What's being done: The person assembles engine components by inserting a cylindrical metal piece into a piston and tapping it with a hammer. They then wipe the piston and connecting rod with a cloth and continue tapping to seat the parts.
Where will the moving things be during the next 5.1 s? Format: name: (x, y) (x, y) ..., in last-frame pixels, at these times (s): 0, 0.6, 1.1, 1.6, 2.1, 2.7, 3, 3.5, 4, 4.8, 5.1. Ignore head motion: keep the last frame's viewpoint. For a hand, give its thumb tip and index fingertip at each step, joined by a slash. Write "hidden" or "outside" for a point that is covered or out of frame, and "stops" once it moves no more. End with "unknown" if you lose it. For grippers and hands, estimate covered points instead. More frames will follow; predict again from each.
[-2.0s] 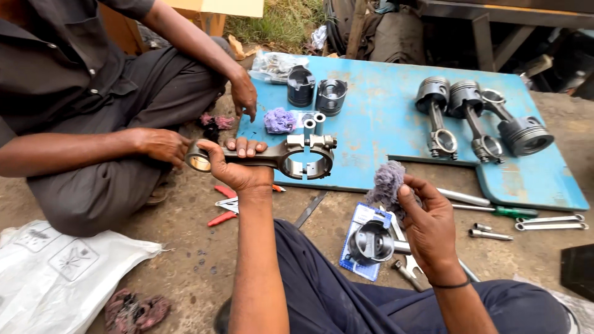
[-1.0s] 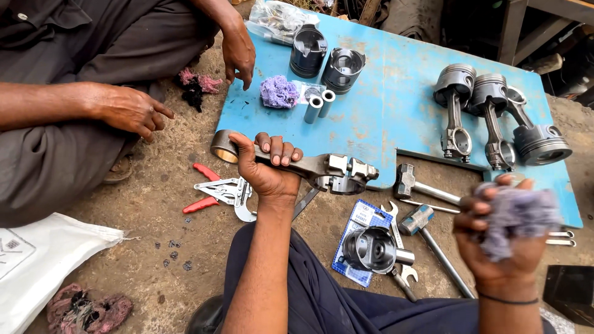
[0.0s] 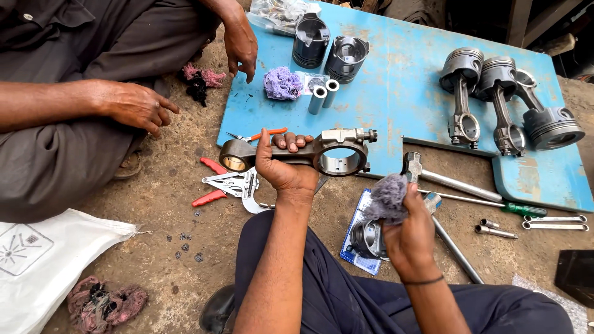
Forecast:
steel connecting rod: (297, 154) (302, 156) (295, 152) (304, 155) (307, 158) (311, 159) (307, 165) (301, 166) (296, 169) (298, 168) (303, 172)
dirty grey-purple rag: (387, 199) (325, 172) (345, 167) (368, 162) (378, 167) (392, 170) (373, 175) (401, 220) (388, 197) (367, 227) (456, 197)
left hand: (262, 131)/(279, 147) (275, 135)/(287, 147) (268, 131)/(279, 144) (276, 135)/(283, 148) (279, 133)/(285, 148) (278, 134)/(288, 151) (273, 134)/(281, 153) (265, 133)/(277, 150) (269, 134)/(282, 152) (275, 137)/(288, 155) (277, 140)/(291, 159)
right hand: (400, 187)/(389, 181) (337, 165)/(334, 154) (386, 244)/(383, 235) (361, 174)/(377, 134) (371, 177)/(362, 153) (384, 174)/(378, 158) (380, 179)/(366, 177) (391, 232)/(410, 203) (389, 214)/(388, 190) (364, 230)/(369, 224) (461, 192)/(462, 180)

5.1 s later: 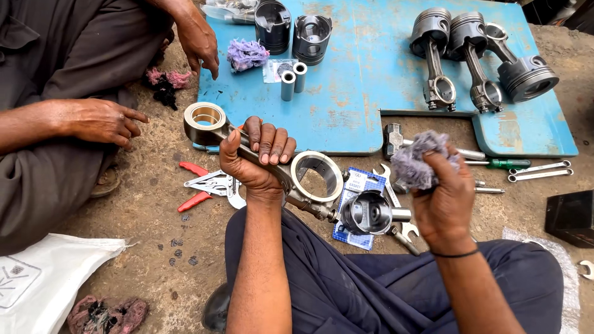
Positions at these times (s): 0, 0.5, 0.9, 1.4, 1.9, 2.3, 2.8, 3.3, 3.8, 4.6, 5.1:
steel connecting rod: (265, 160) (263, 161) (265, 162) (273, 165) (260, 158) (280, 174) (312, 177) (333, 180) (328, 175) (268, 148) (262, 148)
dirty grey-purple rag: (420, 160) (298, 191) (362, 198) (267, 123) (277, 163) (397, 183) (368, 120) (351, 148) (392, 143) (342, 168) (342, 168)
left hand: (231, 132)/(251, 149) (243, 140)/(260, 153) (240, 143)/(257, 155) (239, 141)/(259, 78) (209, 139)/(249, 80) (239, 157)/(296, 93) (301, 166)/(337, 119) (347, 161)/(364, 137) (352, 165)/(357, 119) (294, 126)/(268, 103) (284, 121)/(271, 120)
right hand: (423, 154)/(424, 142) (298, 211)/(284, 184) (362, 187)/(374, 177) (279, 143)/(267, 124) (304, 179)/(285, 172) (387, 174)/(396, 165) (371, 129)/(383, 103) (359, 164)/(350, 145) (425, 119)/(394, 134) (356, 139)/(354, 122) (286, 51)/(284, 46)

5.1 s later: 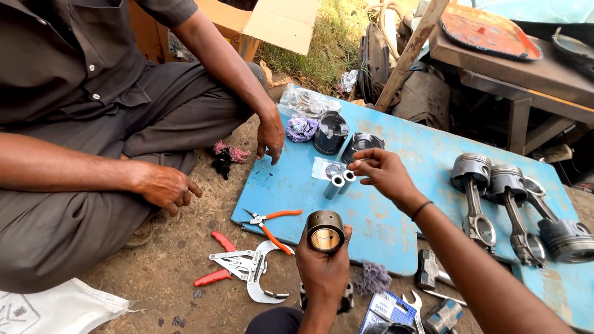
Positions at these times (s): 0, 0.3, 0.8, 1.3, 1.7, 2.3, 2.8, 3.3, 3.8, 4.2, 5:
steel connecting rod: (326, 250) (336, 260) (349, 258) (348, 273) (351, 282) (357, 281) (360, 272) (378, 276) (379, 279) (370, 278) (389, 262)
bright lavender rag: (302, 128) (302, 128) (321, 119) (535, 250) (574, 319) (367, 285) (374, 299) (449, 313) (438, 316) (404, 314) (391, 327)
left hand: (355, 231)/(340, 225) (233, 220)/(243, 205) (187, 214)/(203, 217) (357, 232)/(348, 224) (351, 241)/(347, 238) (372, 253)/(359, 226) (394, 264)/(380, 252) (410, 276)/(396, 261) (405, 270)/(395, 259) (386, 262)/(383, 251) (410, 283)/(410, 280)
right hand: (358, 162)/(355, 156) (326, 161)/(319, 152) (334, 130)/(337, 119) (545, 252)/(539, 255) outside (358, 279)/(370, 255) (373, 308)/(386, 285) (486, 298)/(482, 288) (457, 311)/(467, 293) (381, 311)/(400, 269) (396, 304)/(395, 271)

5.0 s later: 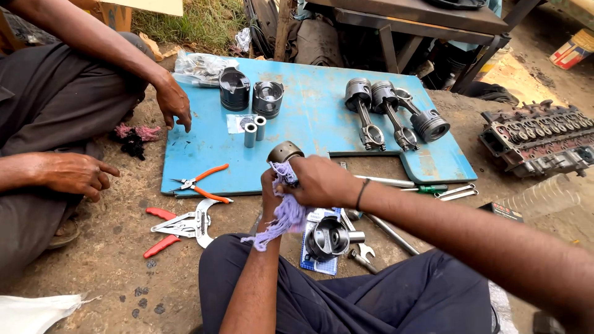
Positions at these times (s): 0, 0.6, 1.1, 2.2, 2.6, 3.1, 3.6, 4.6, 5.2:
steel connecting rod: (283, 167) (272, 181) (271, 189) (257, 174) (242, 173) (253, 183) (257, 188) (265, 185) (262, 179)
bright lavender rag: (286, 206) (331, 119) (271, 156) (273, 173) (270, 190) (330, 181) (303, 194) outside (280, 203)
left hand: (302, 176)/(302, 175) (290, 169)/(286, 179) (286, 172)/(284, 175) (228, 169)/(260, 154) (205, 176)/(241, 163) (192, 177)/(237, 163) (210, 172)/(243, 168) (236, 163)/(262, 152) (234, 167)/(259, 129)
right hand: (286, 188)/(282, 166) (322, 127)/(325, 118) (280, 159)/(276, 138) (282, 157)/(274, 150) (282, 204)/(273, 182) (334, 188)/(334, 174) (305, 175)/(312, 191) outside/(327, 325) (302, 203)/(288, 189)

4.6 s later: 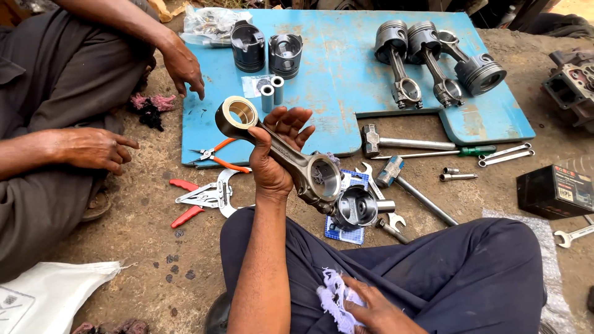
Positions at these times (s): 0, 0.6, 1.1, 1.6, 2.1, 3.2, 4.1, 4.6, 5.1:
steel connecting rod: (283, 153) (279, 147) (300, 160) (310, 165) (276, 149) (397, 205) (387, 200) (371, 174) (341, 167)
bright lavender rag: (340, 300) (300, 173) (326, 204) (348, 205) outside hidden outside stops
piston with protruding pin: (355, 208) (355, 208) (355, 208) (355, 208) (355, 208) (355, 208) (355, 208) (362, 204) (383, 204)
left hand: (250, 129)/(280, 116) (248, 135)/(276, 90) (280, 152)/(311, 103) (294, 140)/(322, 104) (226, 124)/(245, 100) (378, 176)/(399, 174) (376, 185)/(410, 183) (348, 195)/(358, 205) (370, 178)/(360, 176)
right hand: (357, 311)/(348, 292) (324, 173)/(308, 158) (324, 206)/(321, 189) (371, 232)/(377, 228) outside (455, 231)/(448, 218) (410, 193)/(406, 189) (377, 165)/(387, 178) (390, 159)/(379, 160)

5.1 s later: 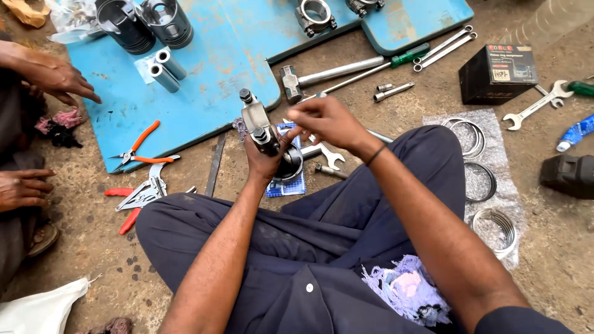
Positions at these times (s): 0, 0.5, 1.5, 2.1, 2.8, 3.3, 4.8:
steel connecting rod: (263, 135) (268, 133) (268, 138) (269, 131) (256, 122) (257, 120) (235, 116)
blue-headed hammer: (379, 137) (335, 118) (365, 193) (359, 188) (361, 194) (349, 199) (352, 182)
piston with protruding pin: (288, 164) (289, 156) (294, 168) (288, 165) (280, 158) (281, 154) (276, 146)
left hand: (293, 135)/(286, 136) (299, 134)/(285, 137) (299, 137)/(291, 134) (300, 137)/(291, 133) (293, 130)/(284, 121) (291, 127)/(280, 113) (271, 124)/(258, 104)
right hand: (291, 115)/(291, 116) (333, 129)/(338, 121) (357, 152)/(351, 158) (344, 159)/(344, 162) (347, 161)/(344, 164) (344, 159)/(344, 163) (350, 150)/(354, 144)

